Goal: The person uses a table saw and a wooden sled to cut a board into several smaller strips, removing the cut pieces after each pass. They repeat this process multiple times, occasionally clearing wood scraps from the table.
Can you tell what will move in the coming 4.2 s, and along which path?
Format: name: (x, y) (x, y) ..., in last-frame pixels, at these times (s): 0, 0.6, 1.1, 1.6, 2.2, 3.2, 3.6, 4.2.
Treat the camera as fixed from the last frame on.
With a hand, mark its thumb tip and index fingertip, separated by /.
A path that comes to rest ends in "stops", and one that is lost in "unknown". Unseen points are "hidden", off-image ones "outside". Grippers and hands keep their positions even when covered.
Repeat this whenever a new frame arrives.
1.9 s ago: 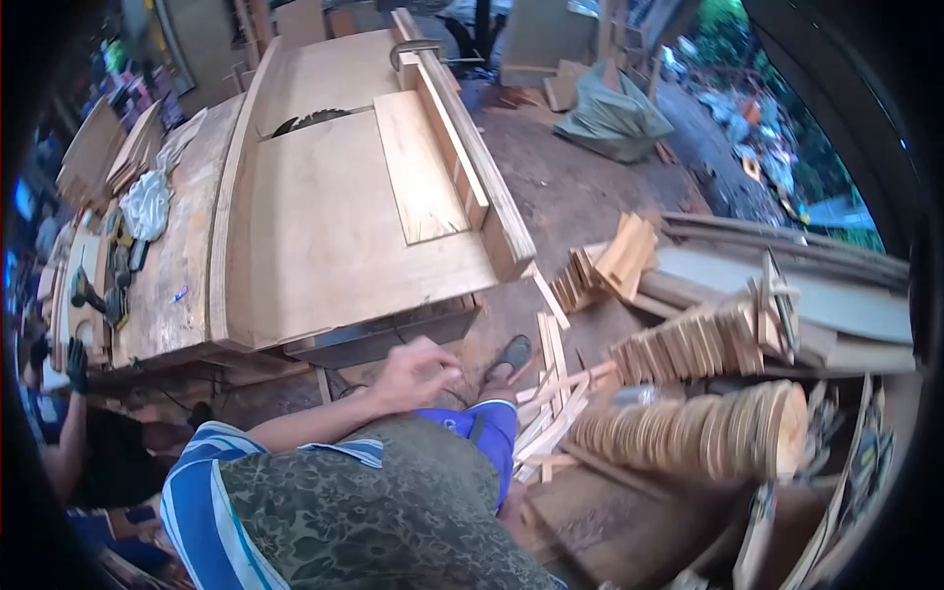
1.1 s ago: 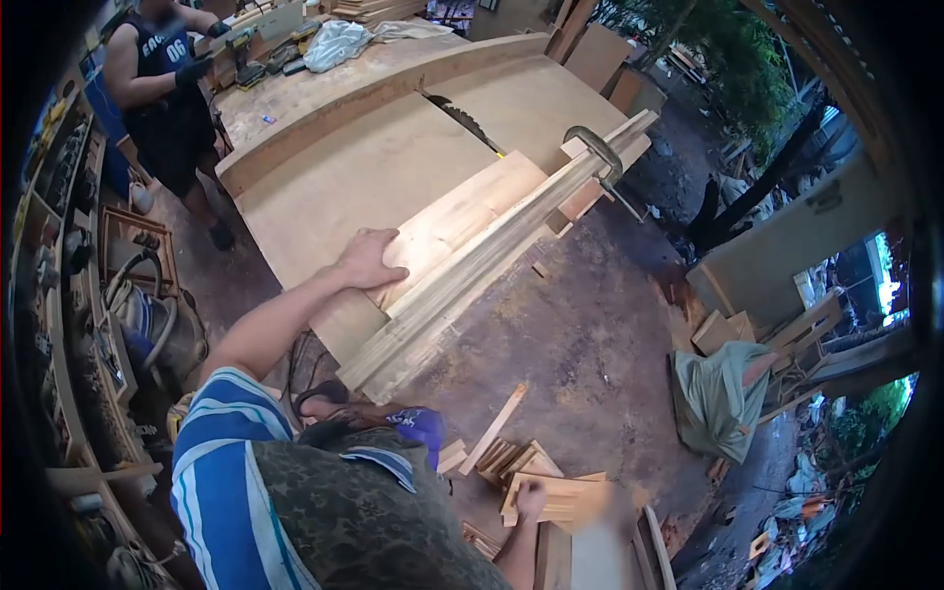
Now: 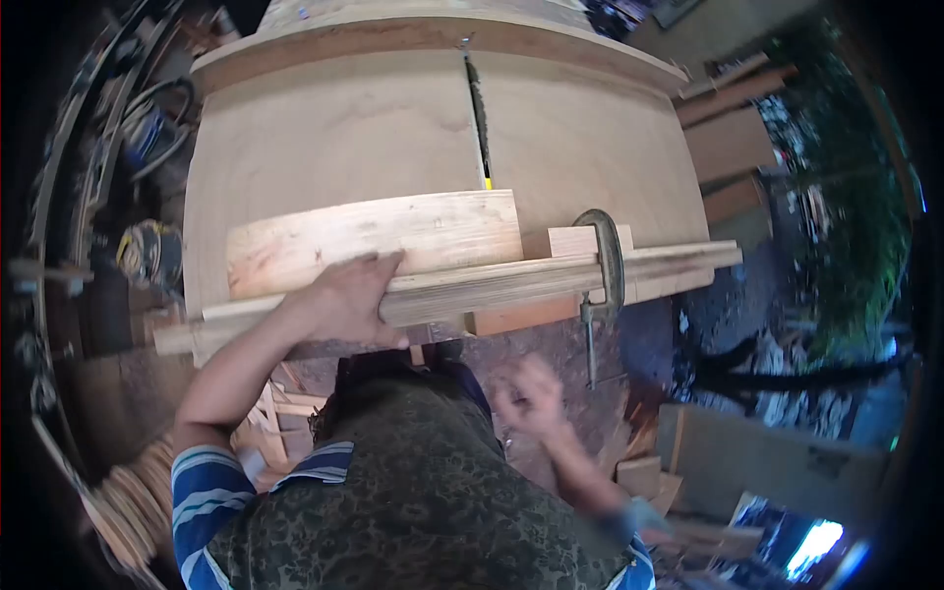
plywood crosscut sled: (443, 177) (423, 181) (420, 164) (422, 164) (417, 162) (423, 163) (429, 163) (440, 163)
pale wooden board: (376, 240) (375, 311) (320, 319) (311, 318) (303, 312) (328, 316) (340, 313) (384, 296)
left hand: (396, 338)/(393, 260) (387, 333)/(392, 273) (392, 333)/(388, 280) (390, 335)/(390, 281) (391, 339)/(387, 284) (391, 336)/(394, 277) stops
right hand: (501, 379)/(500, 366) (417, 298)/(402, 293) (418, 290)/(408, 285) (423, 287)/(413, 282) (424, 285)/(414, 281) (425, 295)/(418, 297) (411, 318)/(416, 308) (630, 288)/(640, 245)

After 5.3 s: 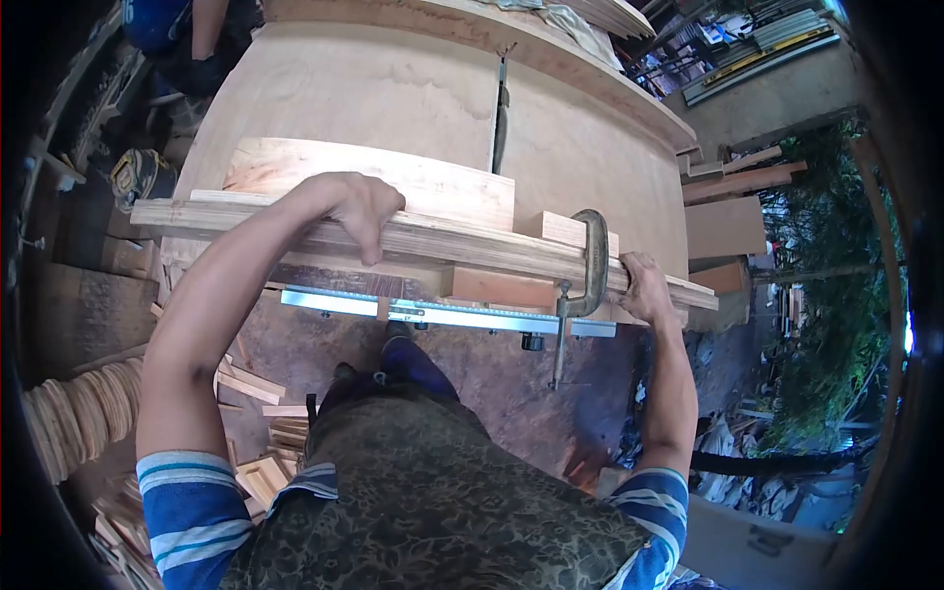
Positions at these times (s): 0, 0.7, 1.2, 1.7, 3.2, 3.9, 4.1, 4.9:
plywood crosscut sled: (450, 147) (442, 147) (442, 139) (423, 167) (456, 140) (468, 141) (468, 138) (476, 143)
pale wooden board: (376, 168) (373, 176) (366, 174) (319, 173) (373, 176) (388, 190) stops
left hand: (361, 258)/(388, 221) (364, 265)/(385, 223) (372, 263)/(385, 218) (380, 260)/(384, 237) (374, 268)/(386, 220) (378, 270)/(375, 229) (378, 270)/(376, 230) (372, 266)/(370, 230)
right hand: (607, 297)/(619, 261) (608, 297)/(621, 262) (610, 300)/(626, 260) (489, 468)/(482, 462) (648, 288)/(651, 252) (632, 285)/(627, 256) stops

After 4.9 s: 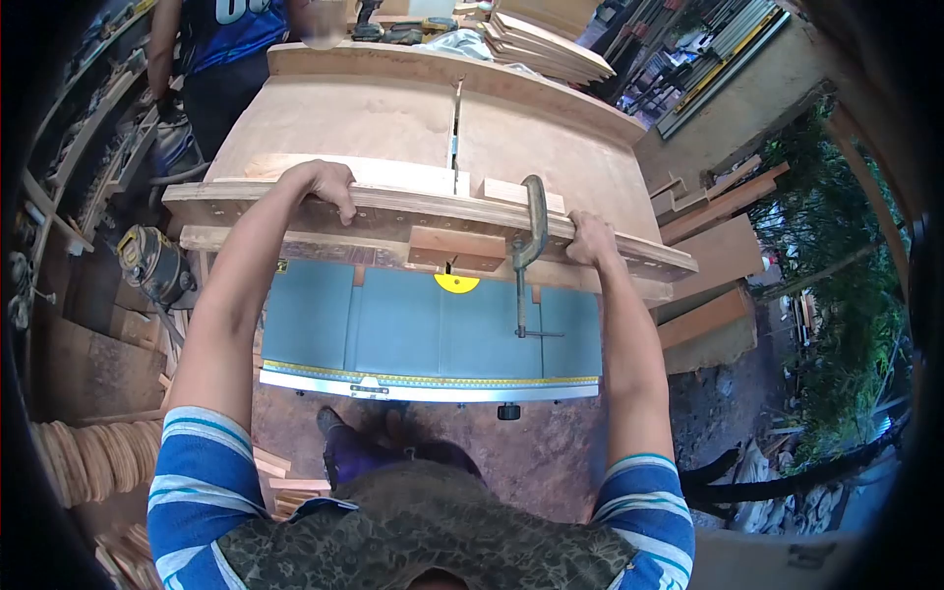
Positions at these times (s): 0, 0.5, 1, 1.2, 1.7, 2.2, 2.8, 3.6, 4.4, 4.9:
plywood crosscut sled: (431, 150) (430, 148) (432, 150) (427, 161) (419, 239) (431, 238) (431, 238) (431, 238) (428, 260) (422, 254)
pale wooden board: (358, 173) (351, 170) (356, 174) (348, 189) (329, 281) (336, 290) (335, 290) (355, 294) (350, 284) (348, 285)
small wooden strip: (463, 183) (463, 183) (463, 183) (463, 183) (463, 183) (464, 305) (453, 302) (613, 273) stops
left hand: (341, 224)/(344, 206) (341, 224)/(343, 205) (344, 226)/(345, 208) (337, 255)/(342, 231) (329, 370)/(340, 316) (287, 293)/(279, 238) (285, 297)/(285, 244) (312, 284)/(313, 250) (343, 361)/(367, 299) (336, 366)/(357, 314)
right hand: (578, 245)/(572, 225) (575, 245)/(571, 223) (577, 248)/(573, 226) (579, 271)/(576, 246) (578, 319)/(572, 302) (468, 274)/(471, 265) (454, 282)/(453, 265) (624, 274)/(636, 265) (599, 482)/(595, 481) (618, 325)/(614, 316)

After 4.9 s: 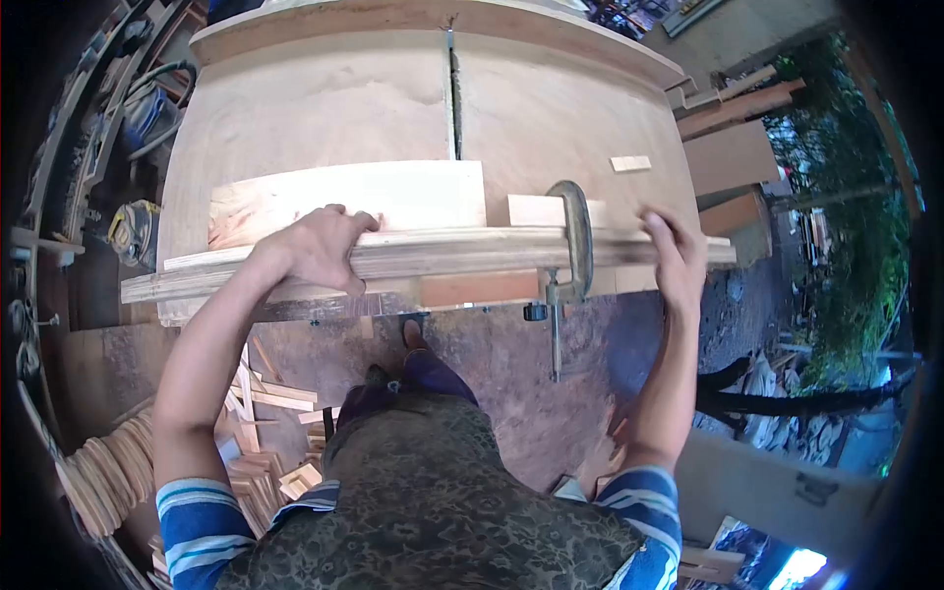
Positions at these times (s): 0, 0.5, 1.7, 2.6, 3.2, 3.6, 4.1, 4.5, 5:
plywood crosscut sled: (428, 152) (427, 144) (391, 169) (398, 149) (413, 144) (411, 142) (404, 140) (404, 133) (401, 127)
pale wooden board: (350, 196) (365, 192) (332, 197) (330, 199) (341, 198) (343, 196) (342, 206) (326, 205) (311, 205)
left hand: (348, 288)/(364, 226) (360, 291)/(373, 204) (345, 290)/(370, 237) (348, 292)/(371, 241) (342, 289)/(373, 233) (342, 288)/(370, 233) (347, 295)/(365, 245) (352, 288)/(363, 247) (356, 288)/(358, 252)
right hand: (651, 220)/(645, 211) (494, 180)/(472, 164) (405, 365)/(393, 348) (378, 327)/(375, 319) (617, 277)/(624, 233) (608, 273)/(615, 230) (606, 274)/(617, 230) (610, 271)/(618, 227) (634, 274)/(652, 239)

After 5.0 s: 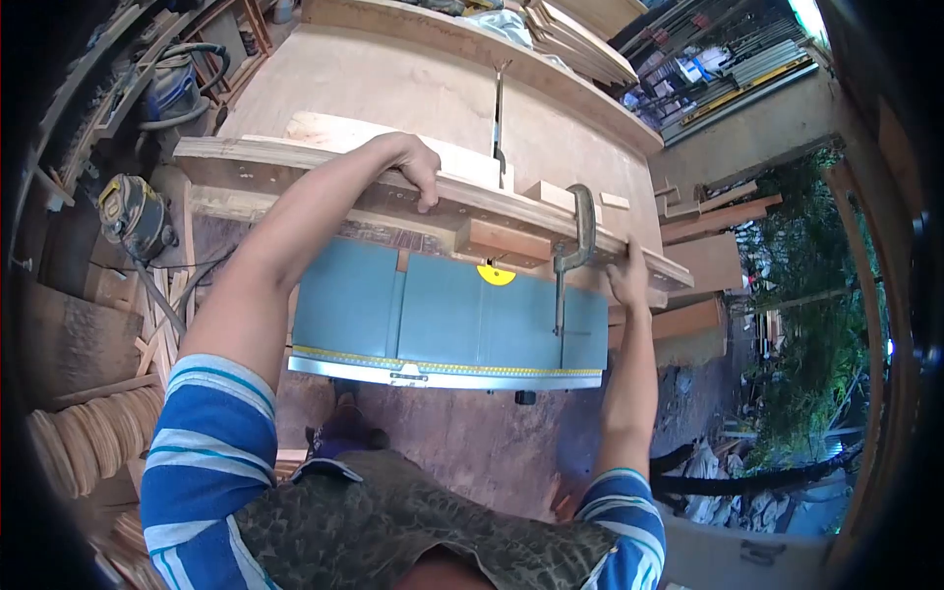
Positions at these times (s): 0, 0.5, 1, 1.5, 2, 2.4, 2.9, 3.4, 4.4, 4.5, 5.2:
plywood crosscut sled: (454, 136) (453, 132) (452, 130) (460, 138) (457, 142) (456, 142) (458, 137) (459, 137) (463, 141) (458, 155) (492, 234)
pale wooden board: (406, 140) (394, 133) (394, 139) (402, 140) (403, 137) (402, 138) (403, 137) (404, 139) (401, 147) (396, 175) (411, 273)
left hand: (418, 210)/(417, 195) (418, 211)/(415, 195) (419, 211)/(415, 189) (419, 208)/(426, 182) (411, 205)/(404, 180) (410, 204)/(406, 180) (409, 204)/(403, 184) (408, 207)/(403, 186) (402, 220)/(404, 193) (396, 249)/(401, 216) (401, 365)/(407, 314)
right hand: (615, 269)/(629, 241) (388, 399)/(384, 394) (470, 452)/(474, 448) (652, 289)/(660, 263) (614, 256)/(614, 239) (611, 258)/(613, 238) (611, 256)/(613, 237) (610, 255)/(612, 237) (610, 265)/(612, 248) (612, 284)/(615, 265) (581, 285)/(572, 261)

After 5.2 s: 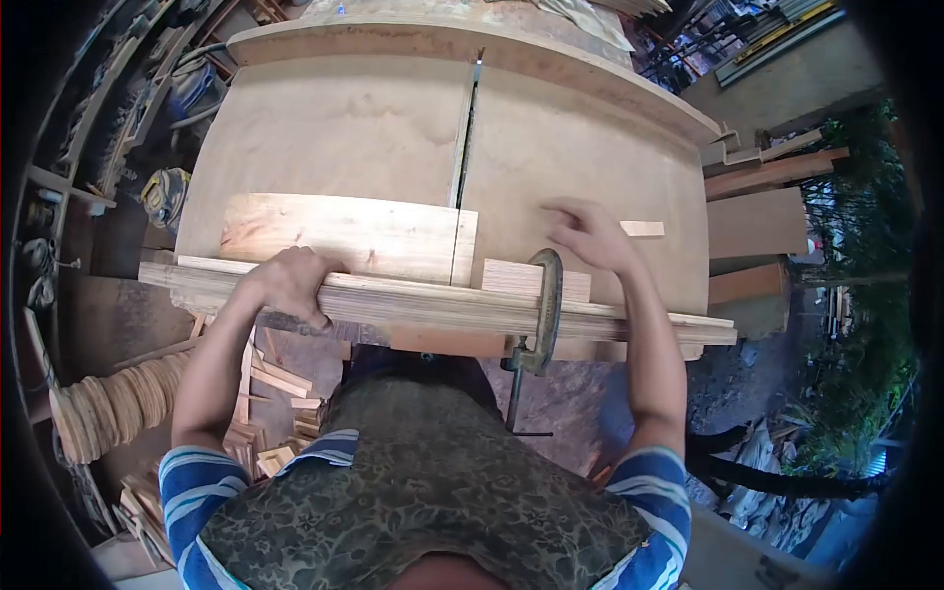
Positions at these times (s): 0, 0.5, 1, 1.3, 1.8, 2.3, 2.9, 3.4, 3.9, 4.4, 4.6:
plywood crosscut sled: (445, 184) (443, 186) (443, 186) (443, 186) (443, 186) (443, 186) (408, 206) (413, 186) (414, 182) (427, 177) (422, 172)
pale wooden board: (339, 236) (349, 233) (359, 234) (356, 238) (358, 236) (360, 226) (331, 239) (338, 244) (329, 238) (334, 246) (334, 238)
small wooden strip: (465, 248) (471, 234) (641, 233) stops
left hand: (323, 326)/(343, 275) (325, 227)/(327, 184) (350, 221)/(349, 194) (352, 219)/(349, 194) (354, 231)/(353, 195) (330, 322)/(361, 256) (329, 318)/(356, 267) (334, 313)/(359, 265) (330, 321)/(354, 270) stops
right hand: (549, 239)/(545, 210) (490, 208)/(494, 195) (668, 220)/(678, 213) (651, 200)/(656, 188) (487, 228)/(472, 211) (505, 230)/(481, 221) (389, 424)/(382, 416) (369, 339)/(373, 323) (372, 334)/(367, 322) (586, 366)/(609, 337) (573, 341)/(599, 303)

